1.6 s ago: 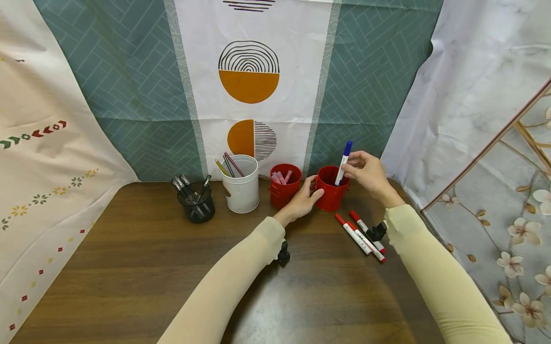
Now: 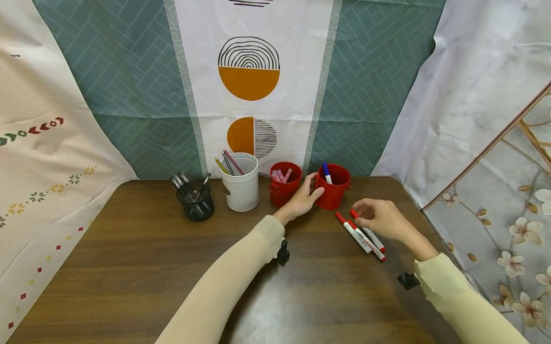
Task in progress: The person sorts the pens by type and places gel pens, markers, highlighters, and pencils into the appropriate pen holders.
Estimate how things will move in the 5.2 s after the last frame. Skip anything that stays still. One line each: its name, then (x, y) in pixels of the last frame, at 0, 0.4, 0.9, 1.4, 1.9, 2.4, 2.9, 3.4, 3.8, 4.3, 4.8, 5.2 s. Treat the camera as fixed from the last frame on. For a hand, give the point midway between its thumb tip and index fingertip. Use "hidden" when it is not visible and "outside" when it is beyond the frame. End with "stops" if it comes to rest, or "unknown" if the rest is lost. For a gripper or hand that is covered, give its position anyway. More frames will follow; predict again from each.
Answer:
red-capped white marker: (353, 232) (353, 232) (353, 233) (349, 234) (349, 232) (349, 217) (354, 196) (359, 169) (355, 157) (346, 157) (344, 162) (342, 164)
right hand: (353, 215) (351, 228) (349, 231) (346, 234) (347, 233) (347, 218) (352, 197) (355, 172) (350, 159) (343, 160) (342, 165) (341, 165)

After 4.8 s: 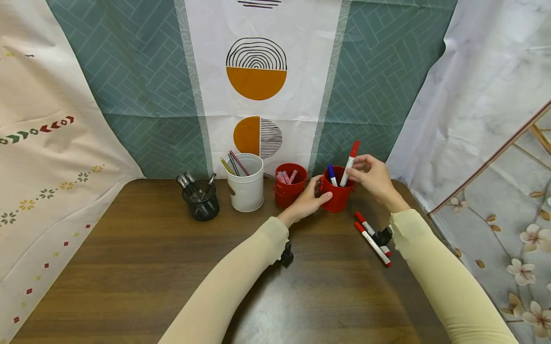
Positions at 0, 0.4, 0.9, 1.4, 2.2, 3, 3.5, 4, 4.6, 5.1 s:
red-capped white marker: (350, 163) (348, 165) (337, 179) stops
red-capped white marker: (373, 244) (373, 244) (373, 244) (373, 244) (373, 244) (368, 244) (370, 240) (372, 223) (375, 192) (372, 170)
right hand: (348, 166) (346, 166) (350, 169) (365, 198) (371, 240) (366, 245) (368, 240) (370, 224) (374, 195) (368, 174)

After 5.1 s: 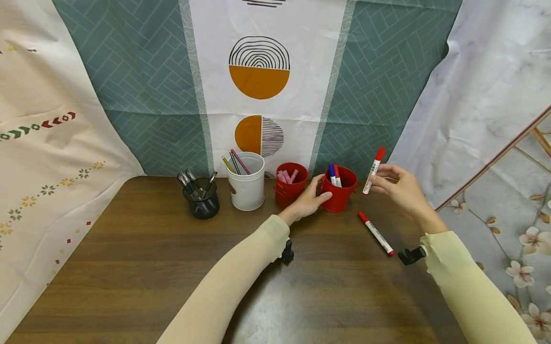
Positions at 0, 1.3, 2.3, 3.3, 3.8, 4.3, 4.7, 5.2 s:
red-capped white marker: (374, 170) (355, 161) (335, 179) stops
right hand: (369, 175) (351, 165) (349, 166) (372, 190) (374, 215) (370, 228) (371, 234) (371, 234)

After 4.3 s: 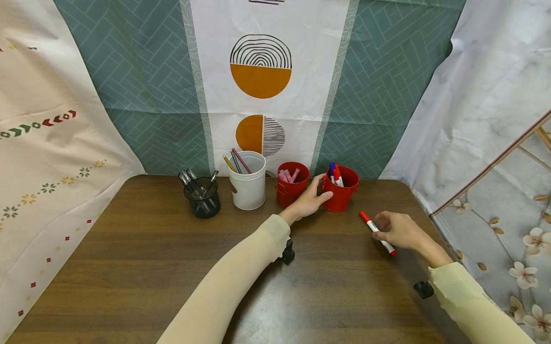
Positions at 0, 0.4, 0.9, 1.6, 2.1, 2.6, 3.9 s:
red-capped white marker: (378, 233) (377, 234) (375, 234) (375, 214) (373, 193) (365, 170) (354, 157)
right hand: (372, 229) (372, 235) (373, 235) (372, 216) (371, 196) (361, 173) (349, 161)

